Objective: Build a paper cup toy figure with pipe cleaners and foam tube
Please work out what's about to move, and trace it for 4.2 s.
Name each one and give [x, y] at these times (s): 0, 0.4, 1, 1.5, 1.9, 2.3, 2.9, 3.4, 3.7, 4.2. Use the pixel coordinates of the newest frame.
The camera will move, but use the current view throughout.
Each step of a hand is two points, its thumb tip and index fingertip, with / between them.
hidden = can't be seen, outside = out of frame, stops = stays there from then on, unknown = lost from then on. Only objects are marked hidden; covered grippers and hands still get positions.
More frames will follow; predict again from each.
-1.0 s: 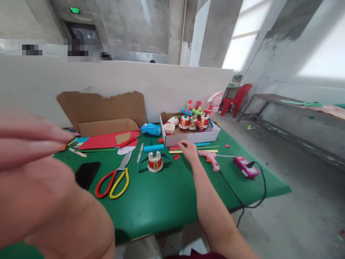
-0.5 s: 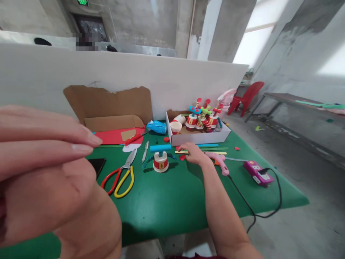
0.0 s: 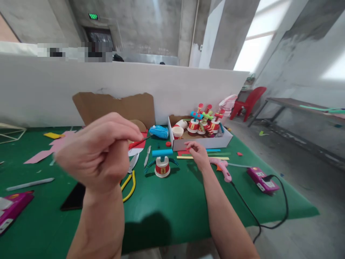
small red paper piece: [193, 148] [184, 148] [182, 147] [180, 147] [180, 147] [175, 145] [179, 146] [176, 146] [173, 145] [130, 111]
left hand: [126, 127]/[141, 143] [165, 135]/[173, 136] [182, 147]/[179, 150] [177, 147]/[175, 151] [176, 148]/[171, 152] [171, 143]/[167, 148] [176, 145]/[172, 151] [171, 144]/[168, 149] [170, 143]/[165, 148] [128, 115]/[128, 120]
right hand: [188, 149]/[187, 149] [185, 145]/[187, 141] [181, 147]/[183, 141] [179, 147]/[180, 149] [185, 144]/[183, 153] [191, 141]/[184, 144] [184, 145]/[180, 140] [190, 142]/[187, 143] [201, 139]/[199, 144] [192, 142]/[193, 149]

